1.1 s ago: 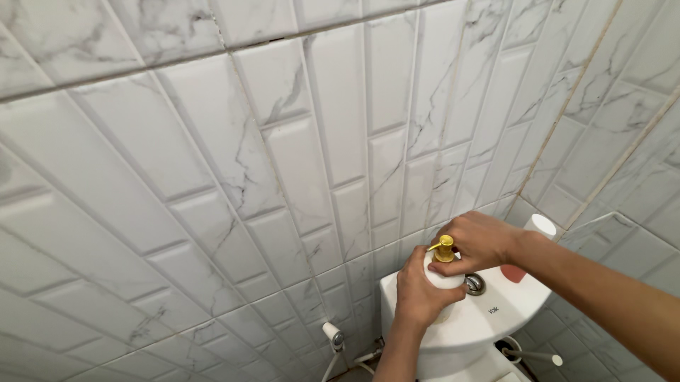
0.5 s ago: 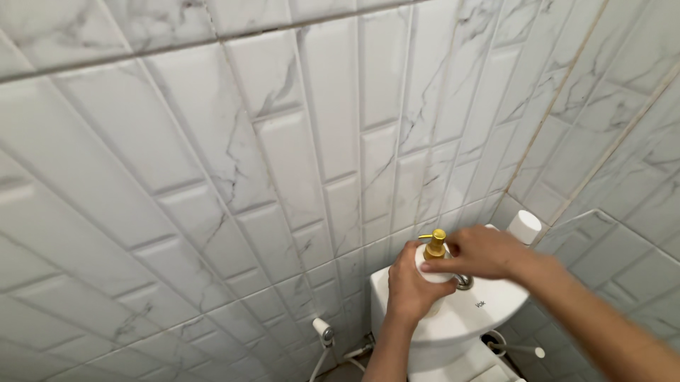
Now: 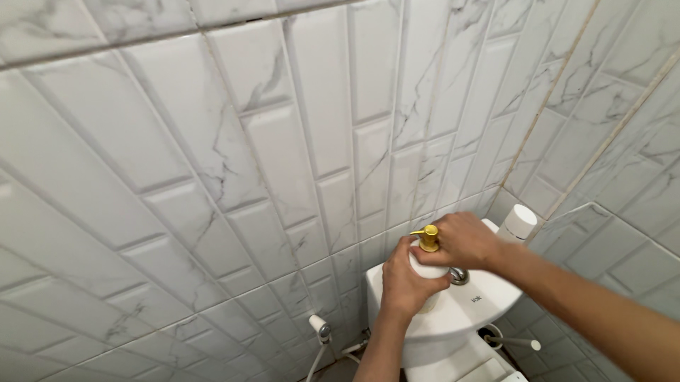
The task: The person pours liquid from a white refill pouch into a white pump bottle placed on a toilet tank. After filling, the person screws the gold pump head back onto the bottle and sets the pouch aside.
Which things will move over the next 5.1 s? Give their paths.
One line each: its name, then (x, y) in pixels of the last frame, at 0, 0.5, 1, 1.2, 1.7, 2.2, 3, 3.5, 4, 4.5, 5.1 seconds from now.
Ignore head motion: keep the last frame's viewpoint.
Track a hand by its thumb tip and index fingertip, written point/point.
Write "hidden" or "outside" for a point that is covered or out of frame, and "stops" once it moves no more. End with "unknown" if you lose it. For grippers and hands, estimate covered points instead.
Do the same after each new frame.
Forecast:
right hand: (419, 252)/(449, 251) (411, 250)/(450, 262) (419, 254)/(448, 251) (414, 249)/(447, 256) (419, 251)/(444, 246) (416, 264)/(421, 235) (417, 255)/(441, 253) (418, 252)/(445, 250) (410, 250)/(438, 257) (420, 260)/(446, 256) (408, 245)/(436, 262)

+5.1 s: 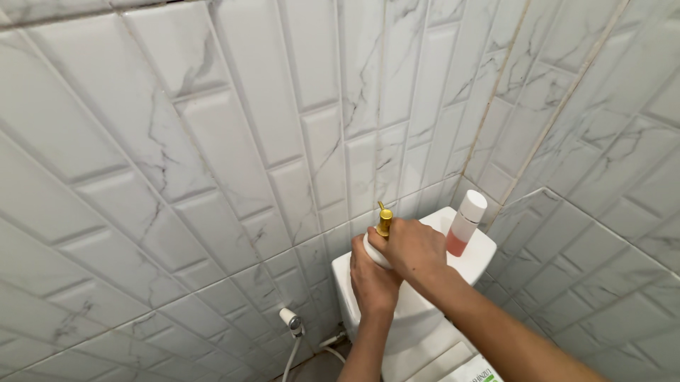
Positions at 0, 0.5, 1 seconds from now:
left hand: (408, 259)/(372, 237) (401, 263)/(365, 234) (376, 266)/(360, 226)
right hand: (369, 232)/(398, 247) (376, 255)/(388, 213) (374, 242)/(395, 227)

